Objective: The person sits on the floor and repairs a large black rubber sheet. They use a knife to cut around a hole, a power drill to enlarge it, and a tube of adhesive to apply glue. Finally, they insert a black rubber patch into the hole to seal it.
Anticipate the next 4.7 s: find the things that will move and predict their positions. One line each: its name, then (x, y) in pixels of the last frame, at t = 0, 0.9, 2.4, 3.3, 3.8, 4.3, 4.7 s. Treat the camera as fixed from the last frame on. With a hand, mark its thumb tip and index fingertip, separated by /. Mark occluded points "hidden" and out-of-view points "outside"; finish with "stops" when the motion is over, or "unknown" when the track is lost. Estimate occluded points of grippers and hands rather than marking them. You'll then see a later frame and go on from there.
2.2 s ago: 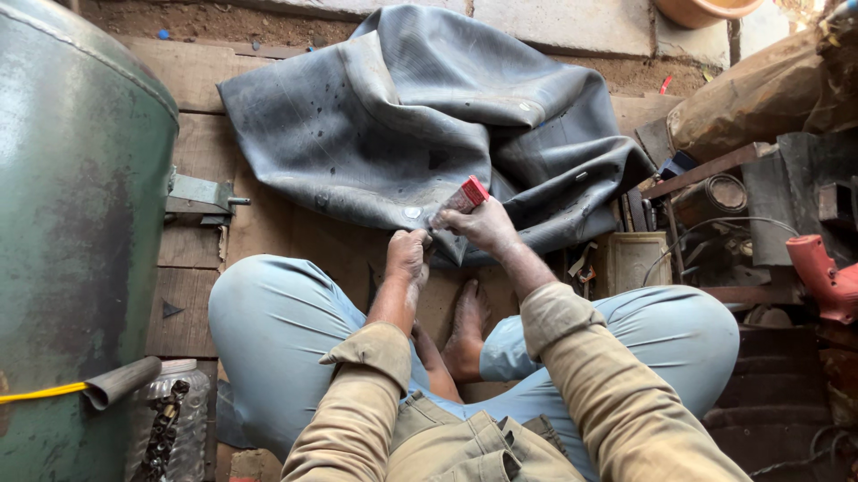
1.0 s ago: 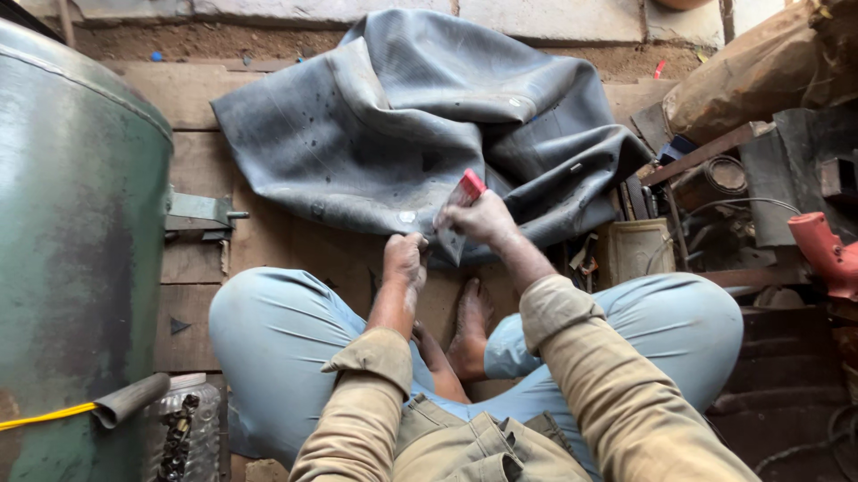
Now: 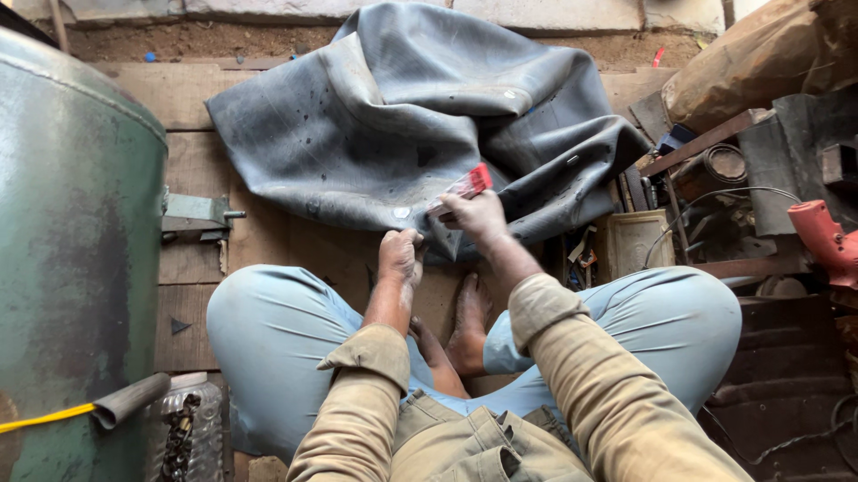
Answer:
large black rubber sheet: (422, 126) (422, 126) (428, 125) (435, 120) (435, 118) (441, 125) (441, 125)
red and silver adhesive tube: (464, 187) (457, 190) (584, 247) (576, 241) (573, 252) (570, 262) (570, 262)
left hand: (417, 234)/(413, 234) (418, 236)/(414, 236) (438, 220)/(428, 222) (433, 216)/(435, 216) (431, 221)/(425, 222) (478, 274)/(471, 282) (544, 267)/(537, 257)
right hand: (444, 196)/(443, 200) (437, 207)/(437, 213) (579, 257)/(587, 267) (567, 251)/(570, 243) (566, 252)/(565, 248) (589, 225)/(597, 228) (630, 273)/(633, 277)

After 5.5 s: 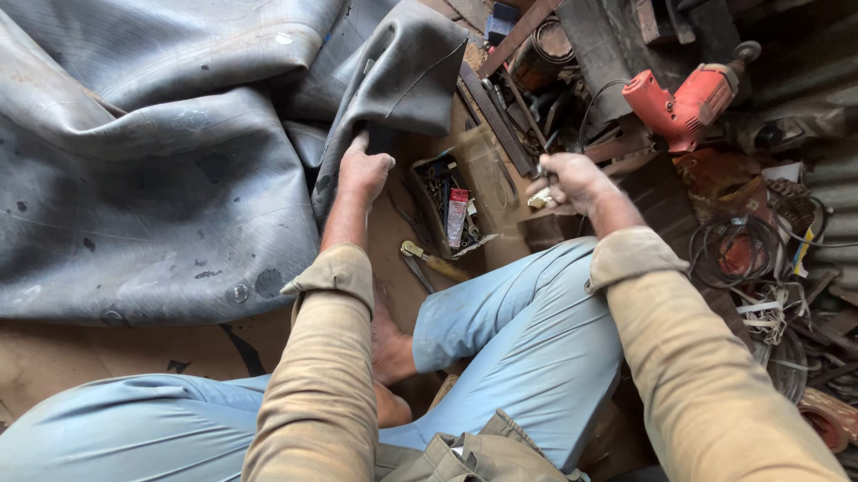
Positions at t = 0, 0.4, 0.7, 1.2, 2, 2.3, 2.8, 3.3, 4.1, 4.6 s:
large black rubber sheet: (214, 141) (194, 157) stops
metal tin box with hinged lid: (485, 187) (454, 216) stops
small round black rubber patch: (542, 171) (446, 187) (324, 222) (275, 319) (289, 318) (289, 319) (294, 318) (294, 322) (283, 323) (287, 319)
left hand: (390, 160)/(362, 127) (400, 199)/(398, 189) (309, 236)/(317, 232) (270, 332)/(278, 322) (287, 330)/(294, 320) (287, 331)/(295, 321) (287, 326)/(296, 317) (285, 325)/(291, 320) (281, 318)/(283, 318) (286, 317)/(287, 322)
right hand: (545, 159)/(540, 174) (451, 173)/(443, 180) (338, 213)/(328, 217) (278, 307)/(263, 301) (294, 305)/(282, 298) (293, 306)/(282, 298) (292, 306)/(284, 298) (290, 310)/(282, 299) (287, 315)/(284, 307) (287, 315)/(286, 310)

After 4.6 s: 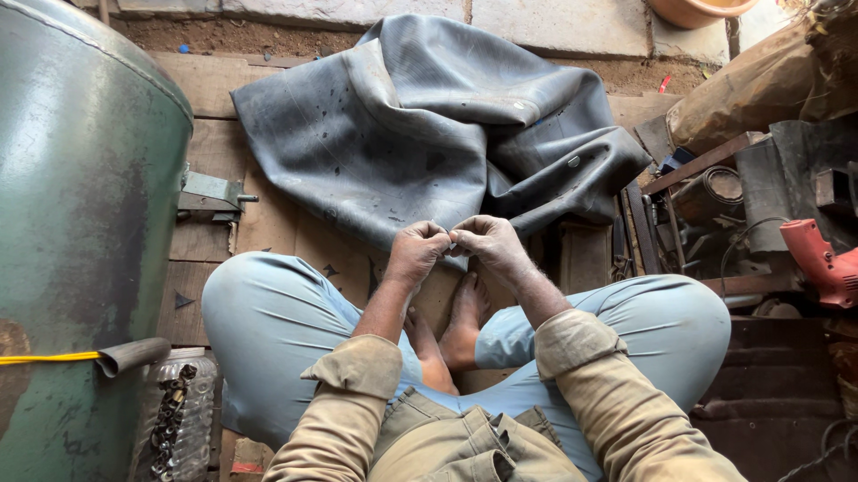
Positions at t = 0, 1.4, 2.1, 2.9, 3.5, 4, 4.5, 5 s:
small round black rubber patch: (450, 238) (466, 236) (467, 238) (467, 239) (467, 240) (465, 240) (481, 198) (464, 214)
left hand: (451, 237)/(449, 240) (458, 240)/(459, 240) (460, 236)/(458, 221) (459, 237)/(455, 219) (460, 239)/(455, 212) (456, 238)/(460, 231) (353, 214)/(348, 241) (426, 227)/(432, 230)
right hand: (455, 233)/(452, 234) (476, 228)/(469, 227) (476, 233)/(474, 226) (474, 232)/(472, 235) (476, 234)/(468, 233) (477, 229)/(471, 229) (491, 197)/(488, 195) (472, 216)/(469, 211)

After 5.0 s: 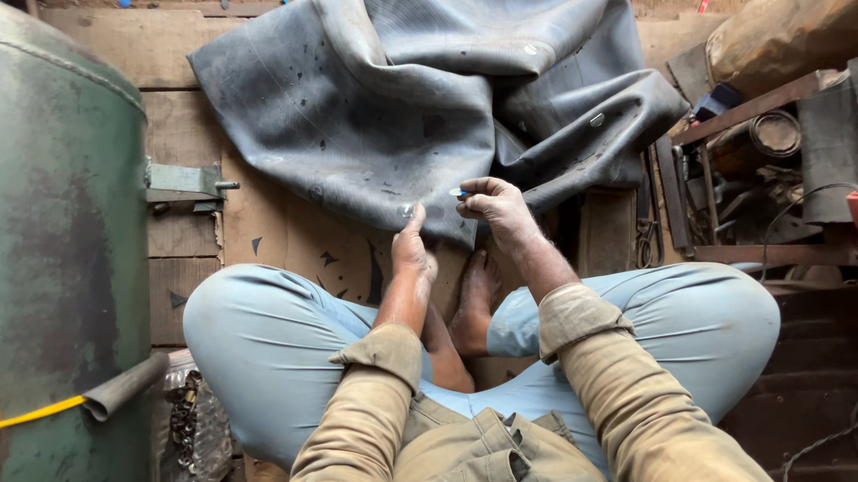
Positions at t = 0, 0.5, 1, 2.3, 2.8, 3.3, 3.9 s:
small round black rubber patch: (459, 193) (452, 184) (448, 191) (438, 207) (436, 210) (434, 210) (432, 216)
left hand: (416, 207)/(424, 206) (405, 198)/(422, 195) (402, 198)/(423, 194) (429, 226)/(422, 218) stops
right hand: (468, 196)/(464, 188) (460, 185)/(458, 184) (457, 189)/(458, 187) (445, 203)/(443, 202) (443, 205)/(442, 204) (441, 206)/(440, 205) (442, 217)/(441, 212)

